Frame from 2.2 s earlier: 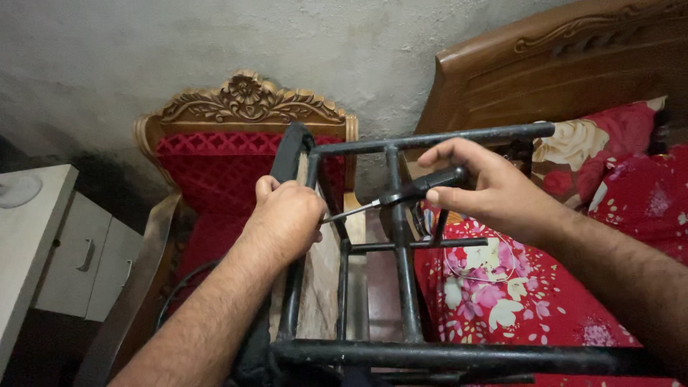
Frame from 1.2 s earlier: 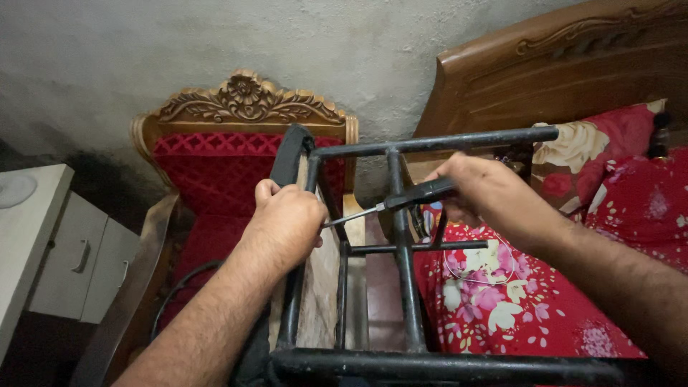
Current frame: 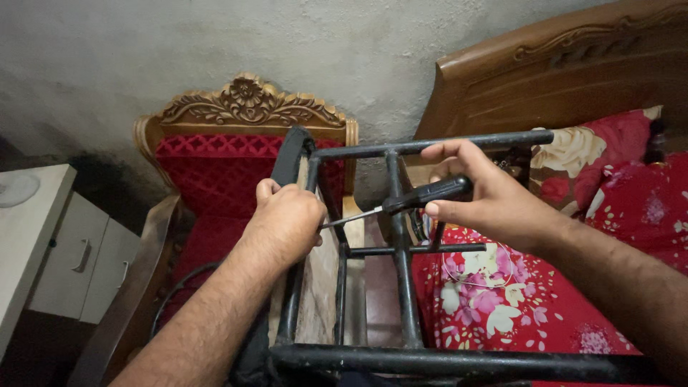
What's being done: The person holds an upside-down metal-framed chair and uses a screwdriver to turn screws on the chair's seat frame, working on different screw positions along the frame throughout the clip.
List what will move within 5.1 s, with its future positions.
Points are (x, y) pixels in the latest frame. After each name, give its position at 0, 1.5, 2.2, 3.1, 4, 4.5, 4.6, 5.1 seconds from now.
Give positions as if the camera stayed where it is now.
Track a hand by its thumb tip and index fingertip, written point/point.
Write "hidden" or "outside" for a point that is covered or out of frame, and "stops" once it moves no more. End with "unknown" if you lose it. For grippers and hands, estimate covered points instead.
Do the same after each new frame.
right hand: (431, 209)/(425, 158) (439, 189)/(431, 188) (435, 203)/(426, 171) (428, 205)/(418, 169) (434, 207)/(425, 175) (435, 199)/(426, 164) (433, 201)/(431, 181) (427, 217)/(418, 176)

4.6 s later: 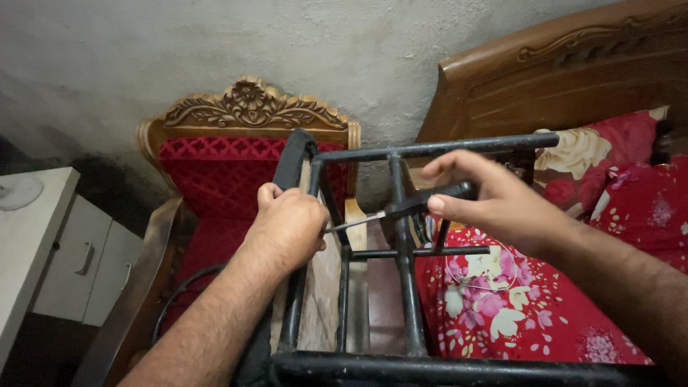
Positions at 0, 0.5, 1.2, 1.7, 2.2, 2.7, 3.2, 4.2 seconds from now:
right hand: (436, 204)/(434, 185) (430, 221)/(420, 180) (440, 181)/(426, 189) (436, 189)/(420, 179) (445, 195)/(431, 183) (446, 184)/(432, 177) (452, 202)/(440, 188) (448, 161)/(428, 189)

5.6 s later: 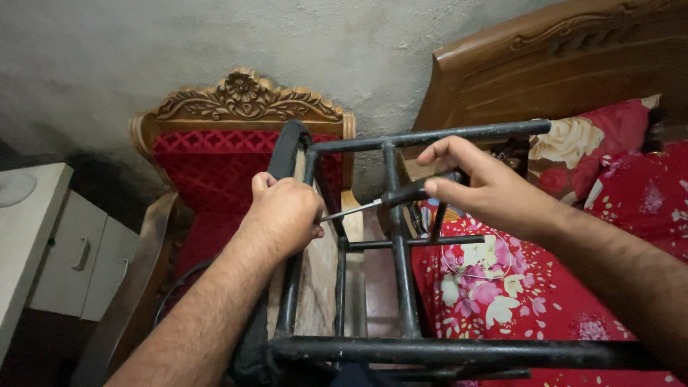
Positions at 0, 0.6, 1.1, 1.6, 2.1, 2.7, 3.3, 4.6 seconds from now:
right hand: (435, 189)/(427, 167) (433, 194)/(421, 161) (430, 202)/(419, 166) (433, 198)/(424, 174) (425, 193)/(411, 180) (426, 197)/(412, 190) (431, 215)/(413, 174) (432, 198)/(419, 174)

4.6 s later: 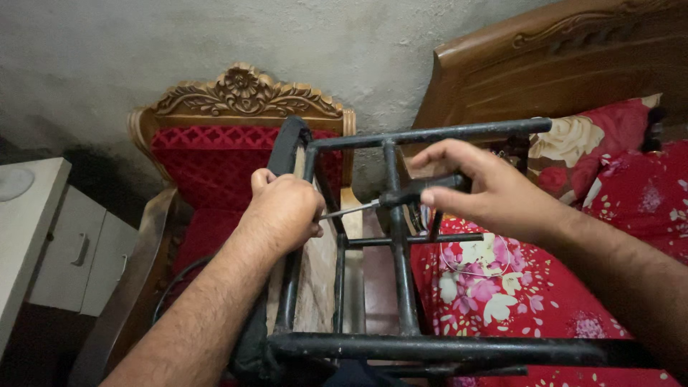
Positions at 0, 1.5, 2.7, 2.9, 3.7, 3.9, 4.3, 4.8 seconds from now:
black-handled screwdriver: (392, 199) (387, 188) (395, 198) (394, 196) (446, 194) (434, 206) (429, 209) (425, 214)
black metal-framed stool with padded seat: (400, 239) (397, 240) (399, 240) (399, 239) (410, 230) stops
left hand: (315, 236)/(310, 228) (312, 237)/(309, 224) (315, 236)/(308, 226) (315, 236)/(311, 223) (295, 183)/(311, 178) (304, 217)/(322, 204) (317, 236)/(331, 197) (307, 233)/(317, 227)
right hand: (432, 196)/(419, 171) (428, 169)/(422, 161) (437, 168)/(420, 182) (428, 196)/(411, 169) (494, 191)/(490, 186) (477, 198)/(468, 194) (472, 203)/(470, 203) (463, 209)/(461, 212)

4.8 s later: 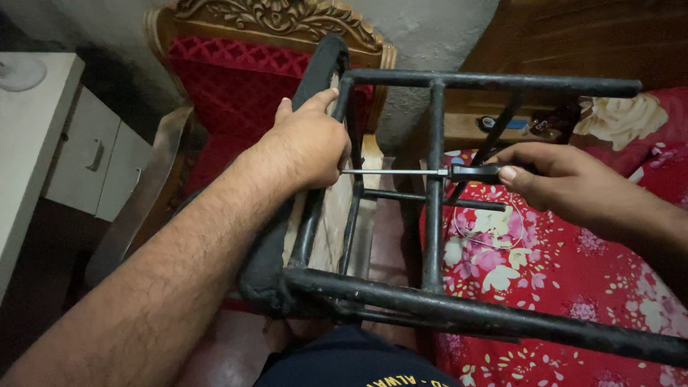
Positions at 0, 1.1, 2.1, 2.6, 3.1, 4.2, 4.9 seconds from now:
black-handled screwdriver: (454, 173) (454, 183) (456, 183) (454, 180) (447, 184) (495, 158) (438, 204)
left hand: (326, 173)/(336, 169) (331, 159)/(338, 160) (324, 147)/(354, 148) (329, 175)/(336, 172) (324, 177)/(332, 168) (339, 180)/(342, 173) (336, 150)/(353, 151)
right hand: (498, 173)/(493, 177) (490, 169)/(500, 205) (493, 169)/(499, 211) (489, 169)/(499, 200) (466, 189)/(469, 198) (529, 180)/(527, 170) (475, 223)/(468, 227)

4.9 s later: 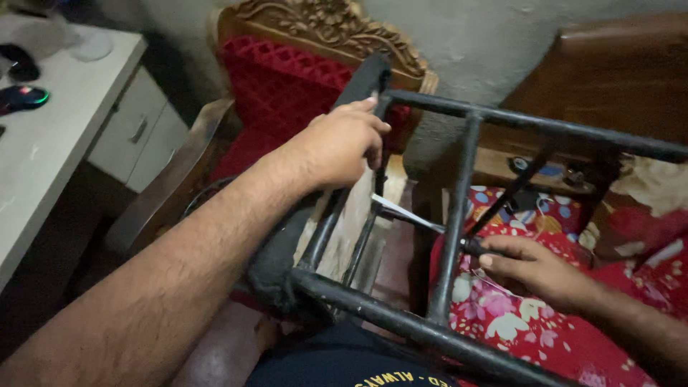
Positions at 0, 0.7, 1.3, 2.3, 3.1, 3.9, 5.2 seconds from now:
black-handled screwdriver: (451, 234) (445, 230) (436, 226) (430, 230) (431, 224) (431, 227) (438, 231)
left hand: (360, 163)/(376, 167) (346, 168)/(363, 172) (344, 162)/(359, 167) (341, 193)/(350, 182) (339, 191)/(349, 181) (333, 190)/(349, 181) (340, 190)/(350, 176)
right hand: (486, 261)/(479, 264) (474, 251)/(462, 253) (467, 249)/(454, 252) (460, 255)/(445, 253) (463, 234)/(464, 252) (459, 241)/(458, 261) (468, 250)/(465, 243)

